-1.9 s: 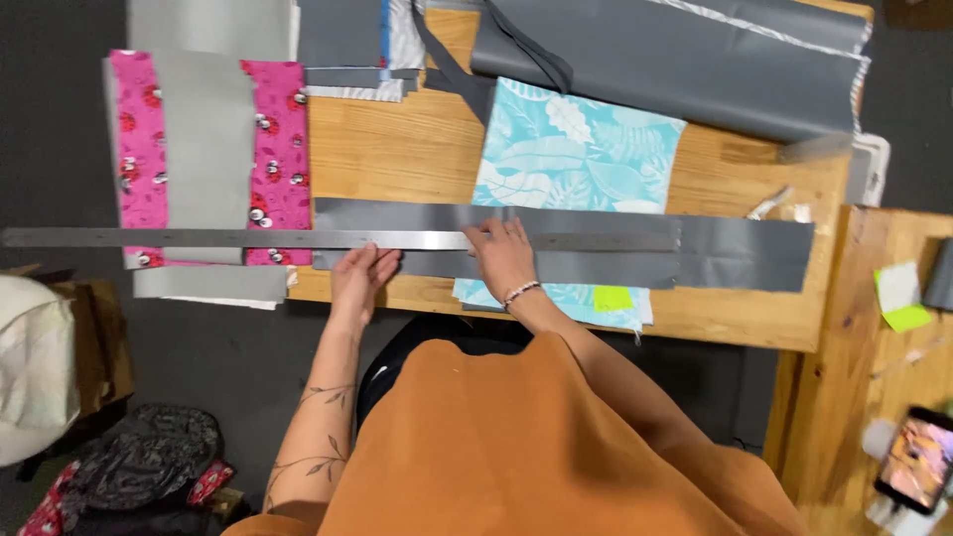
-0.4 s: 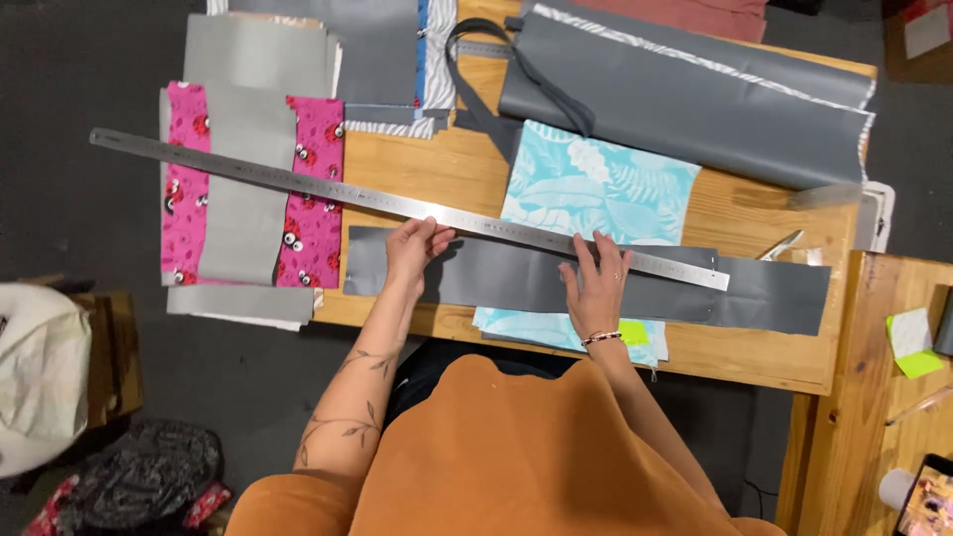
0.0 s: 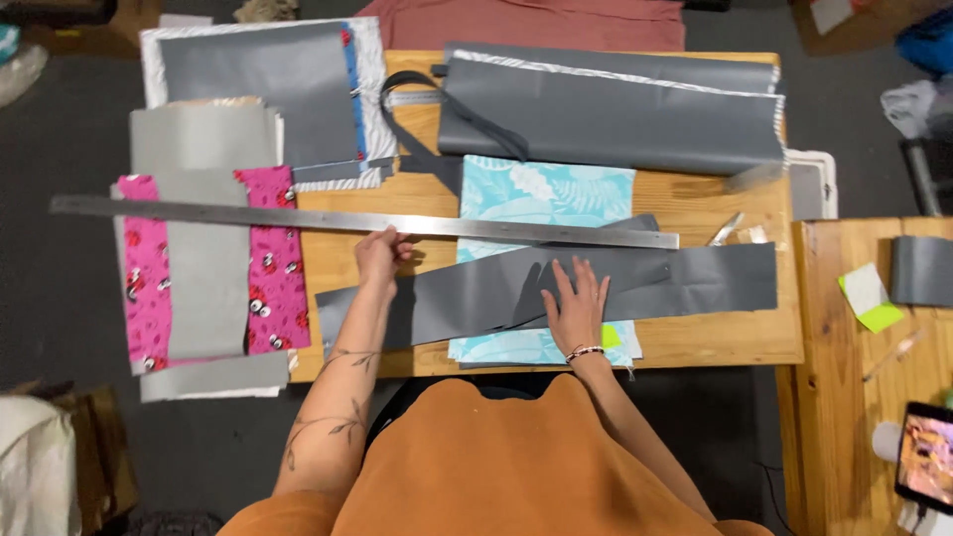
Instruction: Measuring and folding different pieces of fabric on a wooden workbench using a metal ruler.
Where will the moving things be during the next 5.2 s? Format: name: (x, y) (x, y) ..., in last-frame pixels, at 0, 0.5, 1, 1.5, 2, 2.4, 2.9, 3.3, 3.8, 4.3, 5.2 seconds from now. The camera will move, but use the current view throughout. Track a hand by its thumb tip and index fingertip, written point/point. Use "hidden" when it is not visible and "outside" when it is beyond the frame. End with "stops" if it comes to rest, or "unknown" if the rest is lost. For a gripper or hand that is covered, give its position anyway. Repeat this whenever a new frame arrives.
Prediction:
long metal ruler: (365, 222) (348, 227) (342, 228) (378, 238) (398, 209) (395, 213) (395, 213) (395, 213) (395, 213) (395, 213) (363, 219)
long gray fabric strip: (536, 290) (549, 295) (539, 291) (552, 291) (538, 287) (540, 294) (584, 292) (668, 278) (636, 287) (634, 291) (611, 297)
left hand: (394, 229)/(400, 233) (322, 230)/(320, 233) (331, 233)/(329, 234) (326, 241)/(326, 246) (387, 222)/(384, 224) (352, 315)/(308, 304) (437, 296)/(407, 293) (662, 286)/(659, 269) (563, 290)/(530, 290) (538, 298)/(502, 291) (531, 295)/(503, 287)
right hand: (544, 289)/(554, 261) (559, 296)/(578, 267) (603, 278)/(638, 264) (648, 280)/(663, 276) (639, 283)/(653, 280) (650, 298)/(661, 295) (643, 278)/(653, 261) (671, 287)/(681, 259) (722, 294)/(712, 284) (703, 237)/(727, 201) (659, 186)/(676, 165)

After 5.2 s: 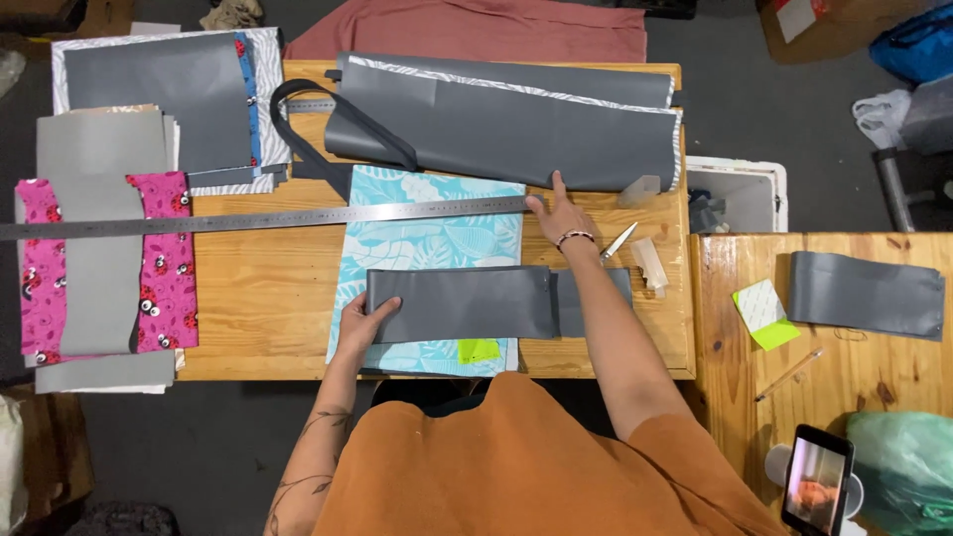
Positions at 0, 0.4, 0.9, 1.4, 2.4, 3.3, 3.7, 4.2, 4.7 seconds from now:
long metal ruler: (253, 220) (277, 219) stops
long gray fabric strip: (488, 304) (489, 305) (479, 301) (482, 304) (588, 192) (819, 302) (829, 300) (854, 294) (854, 294)
left hand: (406, 299)/(388, 291) (401, 300)/(391, 285) (398, 290)/(375, 284) (385, 300)/(380, 284) (391, 237)/(412, 236) (607, 270)/(605, 266) (612, 269)/(610, 263) (534, 280)/(525, 276) (436, 306)/(431, 299)
right hand: (528, 193)/(556, 173) (500, 289)/(502, 252) (524, 285)/(549, 265) (515, 304)/(511, 256) (610, 297)/(646, 268) (880, 316)/(908, 339) (868, 312)/(901, 336) (670, 198)/(690, 170) (672, 183)/(687, 171)

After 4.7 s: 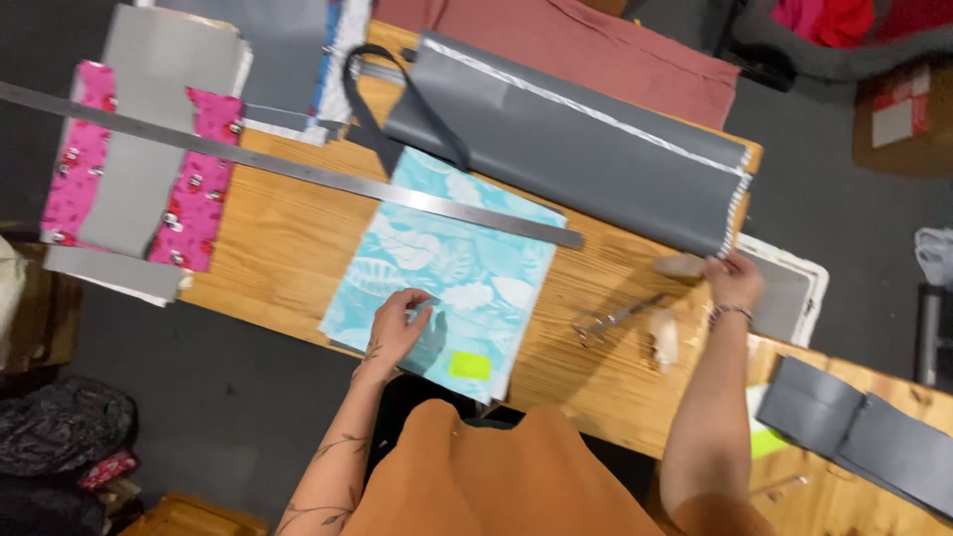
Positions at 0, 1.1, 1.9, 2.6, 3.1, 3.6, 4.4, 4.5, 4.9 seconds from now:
long metal ruler: (268, 164) (268, 164) (268, 164) (268, 164) (268, 164) (268, 164) (268, 164) (268, 164) (296, 183)
gray and zebra-print fabric stack: (283, 52) (283, 52) (283, 52) (283, 52) (255, 11) outside (226, 17) stops
left hand: (431, 309)/(429, 299) (320, 243)/(307, 208) (326, 243)/(312, 207) (340, 137)/(333, 105) (318, 94)/(314, 87) (270, 71)/(283, 74) (366, 264)/(365, 254) (371, 267)/(370, 255) (368, 295)/(388, 266)
right hand: (705, 258)/(724, 250) outside (630, 262)/(621, 269) (694, 479)/(688, 482) (634, 450)/(643, 462) (324, 333)/(320, 347) (487, 300)/(512, 292) (483, 282)/(500, 265) (478, 218)/(468, 199)

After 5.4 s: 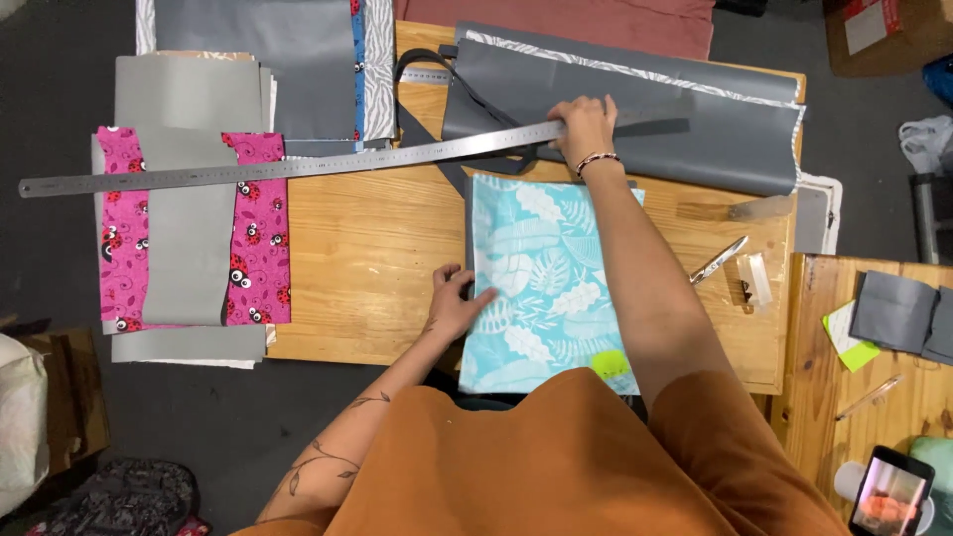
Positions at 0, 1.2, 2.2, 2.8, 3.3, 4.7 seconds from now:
long metal ruler: (357, 161) (426, 205) stops
turquoise leaf-print fabric with neon note: (551, 286) (540, 239) (539, 241) (523, 230) (521, 263) (499, 228)
dark gray fabric panel: (471, 246) hidden hidden (565, 276) stops
left hand: (497, 297)/(479, 278) (468, 239)/(462, 220) (461, 257)/(459, 245) (444, 231)/(447, 212) (465, 322)/(458, 321) (380, 231)/(376, 224)
right hand: (553, 142)/(550, 116) (627, 234)/(643, 214) (620, 319)/(628, 315) (620, 327)/(629, 314) (646, 273)/(646, 264) (593, 292)/(602, 272)

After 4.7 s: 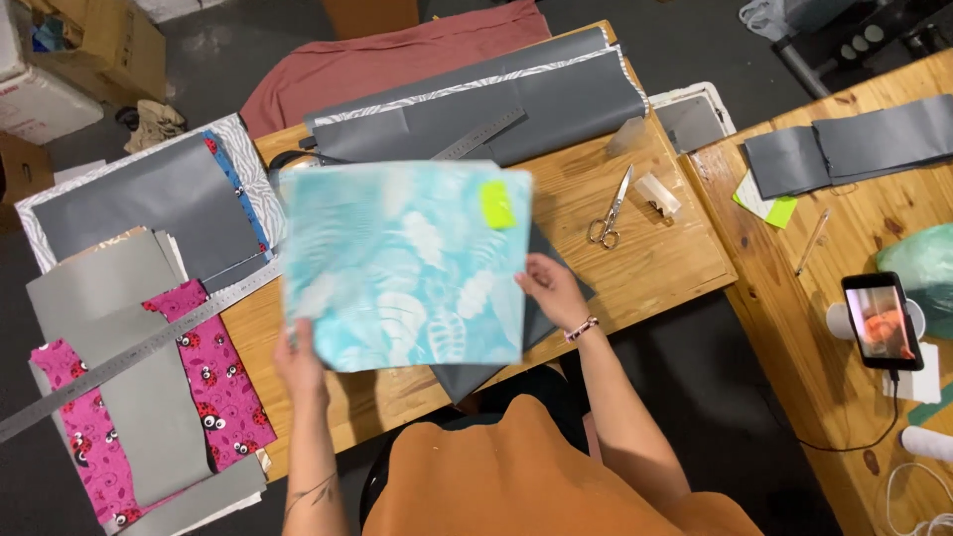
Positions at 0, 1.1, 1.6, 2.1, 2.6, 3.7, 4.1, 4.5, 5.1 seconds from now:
turquoise leaf-print fabric with neon note: (405, 265) (337, 297) (327, 295) (341, 303) (347, 274) (371, 247) (364, 282) (371, 290) (370, 290)
left hand: (307, 319)/(305, 315) (436, 315)/(425, 303) (342, 281)/(340, 281) (389, 302)/(361, 295) (252, 257)/(289, 247) (319, 437)/(323, 431) (286, 442)/(281, 440) (304, 480)/(306, 480) (277, 497)/(279, 497)
right hand: (516, 278)/(517, 258) (448, 302)/(458, 274) (394, 364)/(385, 348) (336, 290)/(349, 248) (380, 200)/(385, 181) (567, 315)/(583, 315) (562, 341)/(579, 332) (560, 361)/(583, 357) (573, 364)/(594, 361)

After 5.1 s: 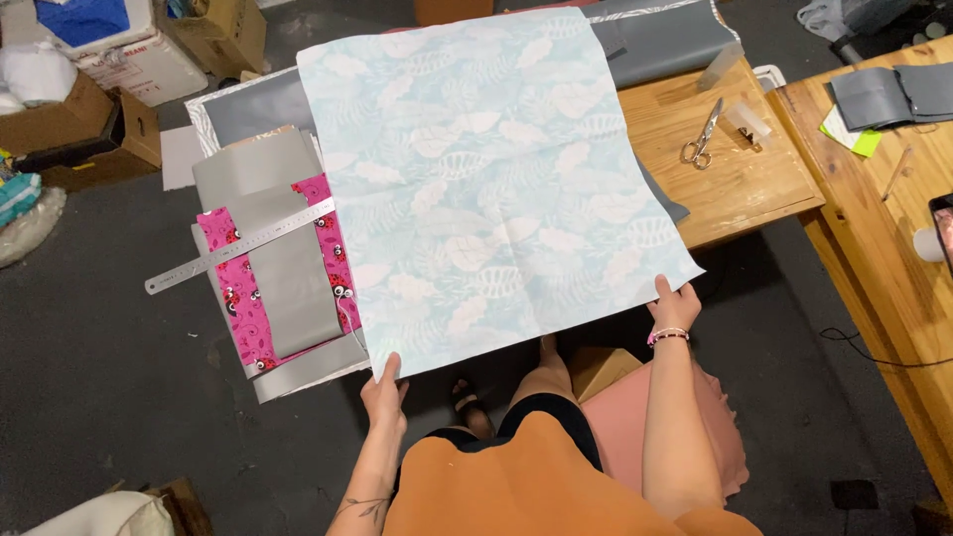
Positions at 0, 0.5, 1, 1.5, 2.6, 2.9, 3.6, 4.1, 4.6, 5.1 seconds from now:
turquoise leaf-print fabric with neon note: (484, 186) (499, 194) (509, 219) (561, 179) (573, 174) (568, 161) (639, 221) (569, 162) (525, 178) (523, 179)
dark gray fabric panel: (663, 201) (663, 201) (663, 201) (663, 201) (663, 201) (663, 201) (663, 201) (663, 201) (663, 201) (612, 196)
left hand: (399, 352)/(392, 365) (403, 356)/(406, 356) (425, 382)/(426, 370) (564, 306)/(562, 283) (539, 222)/(526, 206) (537, 202)/(505, 192) (647, 213)/(647, 213) (486, 104)/(458, 59) (492, 208)/(460, 212) (495, 215)/(475, 219)
right hand: (660, 276)/(678, 279) (698, 279)/(705, 281) (665, 304)/(711, 286) (539, 335)/(558, 314) (633, 315)/(636, 322) (640, 316)/(691, 314) (688, 229)/(752, 206) (733, 261)/(763, 253) (675, 237)/(687, 232) (644, 206)/(658, 209)

